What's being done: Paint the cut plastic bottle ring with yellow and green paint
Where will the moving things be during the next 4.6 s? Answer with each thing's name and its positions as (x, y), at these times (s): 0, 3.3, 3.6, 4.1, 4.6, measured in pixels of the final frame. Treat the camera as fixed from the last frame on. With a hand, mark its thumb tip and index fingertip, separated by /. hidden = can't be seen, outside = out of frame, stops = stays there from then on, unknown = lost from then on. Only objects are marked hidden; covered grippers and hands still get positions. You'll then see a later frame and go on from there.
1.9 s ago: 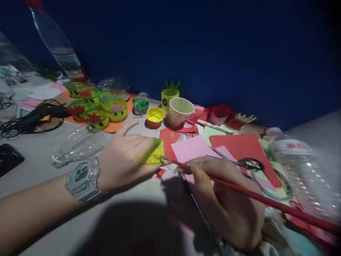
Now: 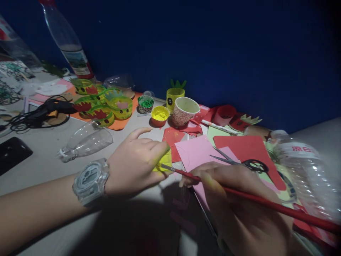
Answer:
yellow-painted plastic bottle ring: (164, 159) hidden (172, 169) (176, 173) (174, 165)
long red paintbrush: (250, 198) outside outside outside (332, 172)
right hand: (200, 176)/(198, 184) (317, 125)/(285, 145) (268, 144)/(255, 159) (262, 156)/(246, 172) (274, 151)/(257, 166)

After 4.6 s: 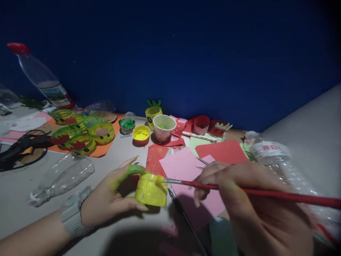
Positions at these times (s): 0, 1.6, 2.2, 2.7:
yellow-painted plastic bottle ring: (152, 190) (143, 167) (149, 178) (151, 182)
long red paintbrush: (250, 192) (248, 179) (255, 189) (254, 187)
left hand: (143, 200)/(147, 174) (130, 158)/(144, 159) (134, 164)/(149, 163) (139, 167)/(155, 169)
right hand: (213, 174)/(206, 190) (218, 165)/(211, 172) (217, 172)/(208, 186) (224, 168)/(216, 185)

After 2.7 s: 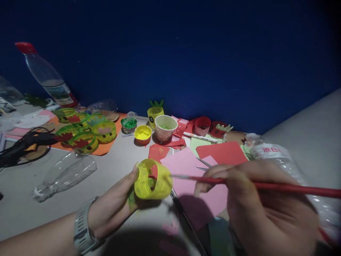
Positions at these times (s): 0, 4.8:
long red paintbrush: (255, 185) (194, 150)
left hand: (142, 166)/(156, 167) (122, 157)/(139, 153)
right hand: (227, 167)/(218, 183) (177, 144)/(173, 154)

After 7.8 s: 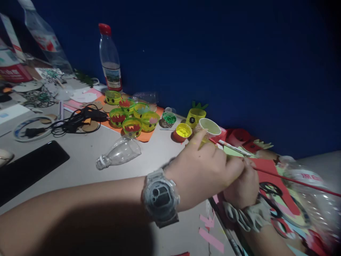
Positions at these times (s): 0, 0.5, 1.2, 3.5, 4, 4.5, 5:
yellow-painted plastic bottle ring: (186, 154) (204, 158) (206, 156) hidden hidden hidden (170, 154)
long red paintbrush: (275, 176) (287, 180) (270, 164) (303, 205) (313, 186) (338, 201) (324, 202)

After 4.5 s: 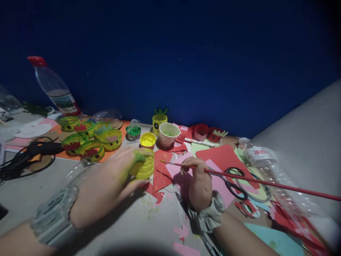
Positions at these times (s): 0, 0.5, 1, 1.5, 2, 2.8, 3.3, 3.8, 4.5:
yellow-painted plastic bottle ring: hidden (134, 169) (135, 175) (135, 168) (135, 173) (139, 176) stops
long red paintbrush: (249, 180) (243, 184) (219, 178) (211, 177) (216, 167) (201, 142) (191, 127) (146, 90) (145, 95)
right hand: (200, 163)/(185, 166) (196, 167)/(182, 170) (189, 166)/(178, 170) (187, 166)/(177, 170) (190, 161)/(178, 165) unknown

